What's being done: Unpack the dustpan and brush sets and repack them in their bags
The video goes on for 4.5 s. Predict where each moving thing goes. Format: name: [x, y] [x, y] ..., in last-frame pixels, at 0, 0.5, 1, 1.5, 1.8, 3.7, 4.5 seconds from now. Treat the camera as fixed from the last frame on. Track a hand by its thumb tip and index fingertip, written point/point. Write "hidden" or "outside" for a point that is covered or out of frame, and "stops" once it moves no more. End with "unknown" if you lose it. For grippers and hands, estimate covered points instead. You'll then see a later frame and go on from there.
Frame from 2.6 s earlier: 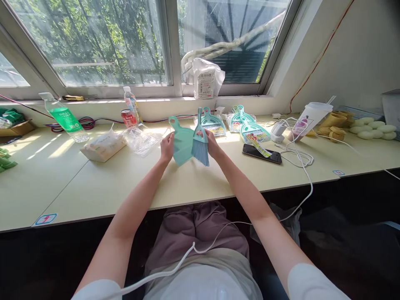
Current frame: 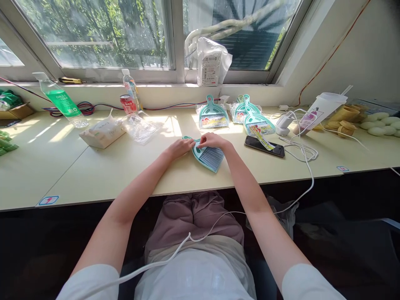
mint green dustpan: [204, 153] [196, 138] [181, 128] [187, 125] [184, 125] [190, 136] [187, 129]
mint green hand brush: [208, 156] [195, 141] [183, 132] [188, 128] [185, 127] [191, 137] [189, 130]
colorful paper label: [263, 141] [263, 141] [256, 131] [196, 122] [192, 127] [196, 136] [194, 132]
clear plastic bag: [141, 129] [141, 129] [141, 129] [141, 129] [141, 129] hidden [171, 114]
left hand: [188, 145]/[192, 146] [187, 129]/[190, 126] [178, 133]/[178, 130] [180, 134]/[184, 131] [182, 135]/[184, 130] unknown
right hand: [198, 148]/[202, 147] [193, 130]/[196, 130] [231, 120]/[228, 120] [190, 134]/[178, 127] [185, 139]/[176, 130] [196, 139]/[198, 135] [194, 135]/[196, 132]

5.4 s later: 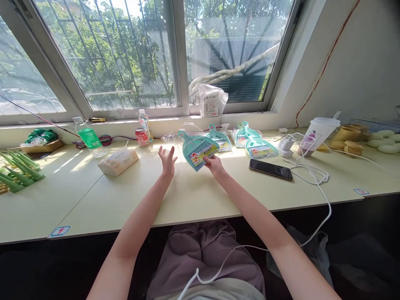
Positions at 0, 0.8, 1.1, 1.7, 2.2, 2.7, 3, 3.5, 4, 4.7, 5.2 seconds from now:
mint green dustpan: [198, 150] [201, 147] [196, 148] [181, 157] [195, 144] [196, 147] [193, 144] [192, 143] [193, 148] [188, 153] [191, 156]
mint green hand brush: [199, 151] [202, 148] [197, 149] [183, 159] [196, 146] [196, 149] [194, 147] [194, 145] [194, 149] [188, 154] [192, 157]
colorful paper label: [204, 153] [205, 152] [202, 155] [190, 163] [198, 153] [198, 157] [197, 153] [197, 151] [196, 155] [189, 158] [194, 161]
clear plastic bag: [184, 136] [198, 145] [195, 147] [182, 156] [195, 146] [196, 149] [193, 146] [193, 145] [193, 148] [188, 153] [192, 156]
right hand: [201, 156]/[205, 155] [203, 156]/[206, 154] [201, 157]/[203, 155] [191, 163]/[191, 160] [207, 151]/[206, 151] [209, 150]/[209, 152] [208, 147]/[206, 150] [204, 153]/[204, 150] [205, 154]/[204, 155] [204, 155]/[202, 156] [209, 152]/[204, 152]

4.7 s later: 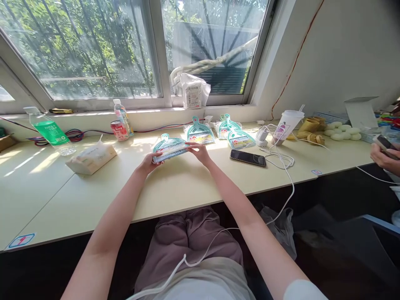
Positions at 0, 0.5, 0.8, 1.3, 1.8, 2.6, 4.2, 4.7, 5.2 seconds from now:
mint green dustpan: [169, 148] [173, 151] [175, 145] [178, 142] [153, 143] [149, 138] stops
mint green hand brush: [170, 148] [174, 151] [175, 147] [178, 143] [153, 144] [149, 139] stops
colorful paper label: [171, 152] [176, 155] [176, 151] [179, 148] [153, 148] [148, 142] [148, 146] stops
clear plastic bag: [169, 148] [173, 151] [175, 146] [178, 142] [153, 144] [148, 139] stops
mint green dustpan: [199, 131] [199, 131] [199, 131] [199, 131] [199, 131] [199, 131] [175, 148] [182, 140] [170, 151]
mint green hand brush: [199, 133] [199, 133] [199, 133] [199, 133] [199, 133] [199, 133] [177, 149] [184, 143] [172, 153]
colorful paper label: [201, 138] [201, 138] [201, 138] [201, 138] [201, 138] [201, 138] [182, 150] [190, 143] [227, 131]
clear plastic bag: [199, 133] [199, 133] [199, 133] [199, 133] [199, 133] [199, 133] [172, 145] [125, 146] [123, 149]
left hand: [163, 153]/[165, 149] [169, 157]/[173, 154] [172, 158]/[175, 152] [172, 153]/[171, 151] [143, 150]/[142, 141] [155, 147]/[156, 145] [157, 146]/[162, 149] [130, 144]/[119, 138] [159, 146]/[163, 149]
right hand: [186, 148]/[184, 149] [191, 145]/[187, 146] [193, 145]/[191, 143] [193, 149]/[194, 143] [164, 148]/[164, 144] [209, 134]/[212, 135] [187, 148]/[190, 145] [193, 143]/[195, 141] [208, 136]/[209, 140]

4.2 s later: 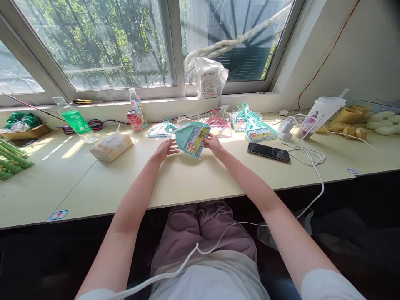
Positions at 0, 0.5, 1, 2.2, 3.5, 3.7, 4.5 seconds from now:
mint green dustpan: [190, 137] [197, 129] [185, 141] hidden [207, 156] [207, 155] [190, 142]
mint green hand brush: [192, 138] [199, 132] [187, 143] [218, 148] [210, 158] [211, 158] [192, 145]
colorful paper label: [198, 140] [206, 132] [248, 120] [283, 142] stops
clear plastic bag: [186, 134] [140, 135] [138, 137] stops
left hand: [171, 135]/[176, 139] [146, 133]/[135, 126] [173, 135]/[176, 139] unknown
right hand: [201, 138]/[204, 136] [208, 133]/[210, 131] [224, 126]/[225, 131] [213, 136]/[216, 142] [198, 152]/[200, 151] [198, 153]/[200, 151] [250, 127]/[244, 126]

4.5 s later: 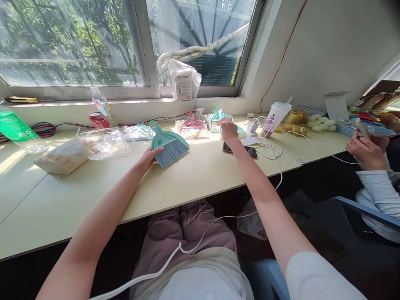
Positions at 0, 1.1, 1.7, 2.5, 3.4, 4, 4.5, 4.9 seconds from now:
mint green dustpan: [168, 146] [161, 141] [161, 140] [165, 137] [168, 147] [166, 142] [163, 136] [168, 135]
mint green hand brush: [169, 149] [163, 145] [162, 142] [167, 139] [170, 148] [168, 143] [164, 137] [169, 137]
colorful paper label: [250, 141] [170, 138] [168, 144] [172, 140] [174, 146] [173, 143] [170, 139] [173, 140]
clear plastic bag: [107, 143] [107, 143] [107, 143] [104, 145] [138, 140] [147, 132] [154, 125] [165, 130]
left hand: [166, 148]/[165, 146] [155, 139]/[158, 141] [162, 150]/[159, 142] [134, 144]/[133, 141] [138, 149]/[140, 150] [147, 143]/[150, 140] [143, 134]/[146, 133] [157, 139]/[165, 140]
right hand: [224, 130]/[218, 128] [172, 139]/[175, 140] [175, 142]/[179, 142] [173, 142]/[175, 139] [174, 149]/[175, 145] [173, 146]/[174, 143] [170, 143]/[171, 141] [172, 142]/[174, 141]

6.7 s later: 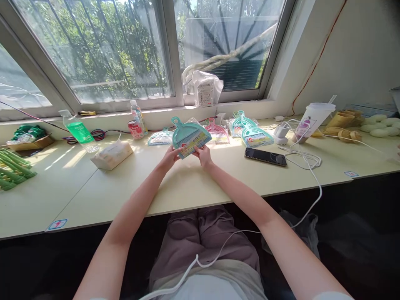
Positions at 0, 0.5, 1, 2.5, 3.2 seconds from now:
right hand: [193, 145]/[196, 144] [192, 147]/[194, 143] [194, 147]/[196, 144] [199, 144]/[198, 143] [202, 146]/[206, 140]

